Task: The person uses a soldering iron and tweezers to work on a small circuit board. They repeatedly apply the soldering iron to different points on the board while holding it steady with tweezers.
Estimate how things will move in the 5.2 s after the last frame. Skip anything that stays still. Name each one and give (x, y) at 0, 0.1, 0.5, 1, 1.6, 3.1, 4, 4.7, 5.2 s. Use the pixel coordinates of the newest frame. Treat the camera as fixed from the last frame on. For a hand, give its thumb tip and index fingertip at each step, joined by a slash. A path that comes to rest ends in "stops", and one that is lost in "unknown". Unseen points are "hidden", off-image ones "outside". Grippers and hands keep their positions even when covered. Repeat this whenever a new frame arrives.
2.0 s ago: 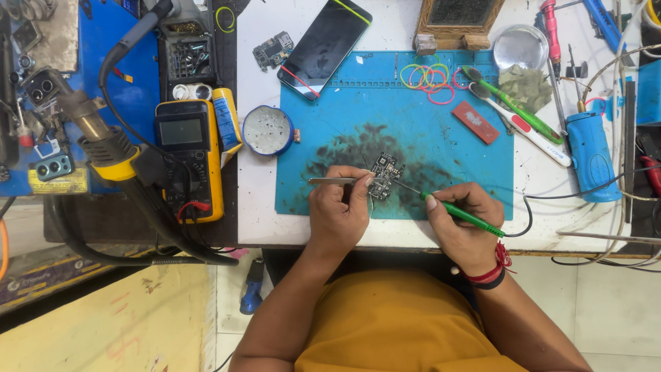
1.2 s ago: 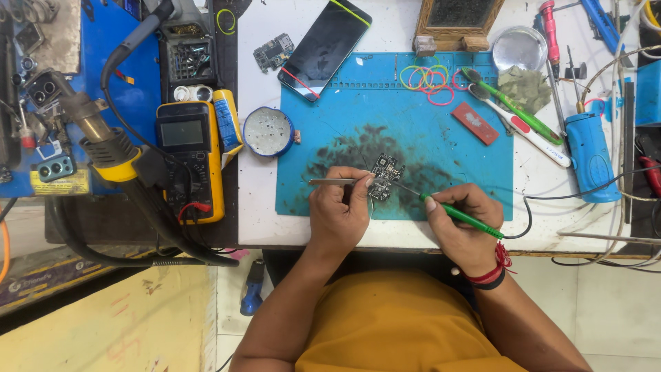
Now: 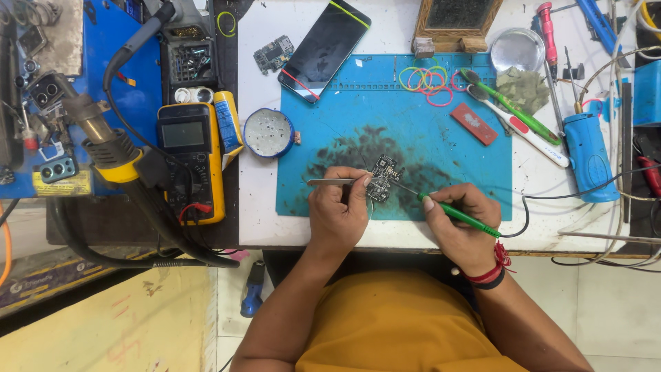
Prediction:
green soldering iron: (452, 212) (452, 213) (455, 212) (456, 213) (459, 201) (446, 214) (449, 226) stops
right hand: (429, 200)/(435, 199) (429, 201)/(435, 200) (433, 198)/(440, 198) (434, 199)/(441, 199) (441, 193)/(438, 179) (434, 207)/(438, 192) (428, 210)/(435, 211) stops

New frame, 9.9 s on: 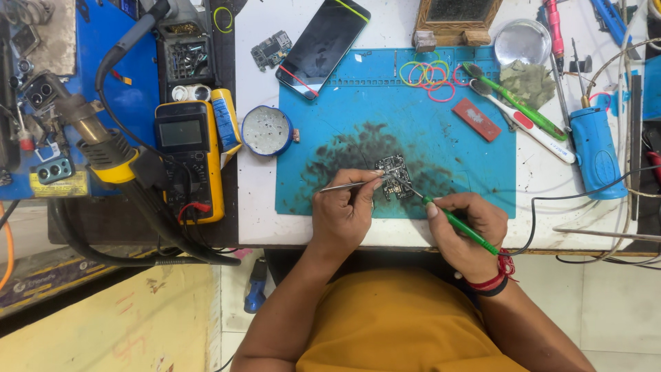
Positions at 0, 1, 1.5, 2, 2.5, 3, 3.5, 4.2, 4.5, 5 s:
green soldering iron: (454, 220) (455, 216) (454, 216) (453, 216) (447, 191) (425, 176) (463, 225) (446, 231) stops
metal tweezers: (350, 185) (349, 184) (349, 184) (350, 185) (343, 195) (330, 195) (345, 184) stops
left hand: (377, 180)/(373, 175) (376, 178)/(372, 173) (376, 178)/(371, 174) (376, 179)/(371, 175) (365, 187)/(359, 179) (356, 191)/(351, 182) (371, 180)/(367, 179) stops
right hand: (433, 205)/(439, 202) (436, 202)/(442, 199) (435, 203)/(441, 199) (434, 203)/(439, 199) (427, 205)/(432, 171) (394, 202)/(408, 156) (444, 203)/(443, 193) (425, 215)/(434, 214) stops

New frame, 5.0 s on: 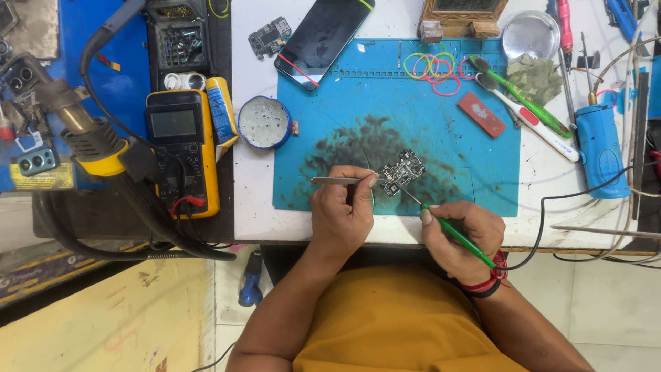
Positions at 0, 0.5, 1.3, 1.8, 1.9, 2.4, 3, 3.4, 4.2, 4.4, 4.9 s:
green soldering iron: (448, 228) (447, 231) (440, 230) (462, 225) (465, 213) (424, 182) (446, 196) (447, 218) stops
small black circuit board: (401, 173) (401, 172) (400, 172) (399, 172) (399, 172) (392, 181) (399, 187) stops
right hand: (428, 211)/(436, 210) (425, 216)/(435, 215) (418, 217)/(430, 214) (443, 212)/(445, 199) (444, 202)/(441, 186) (406, 195)/(407, 163) (434, 196)/(445, 177) (425, 206)/(435, 203) stops

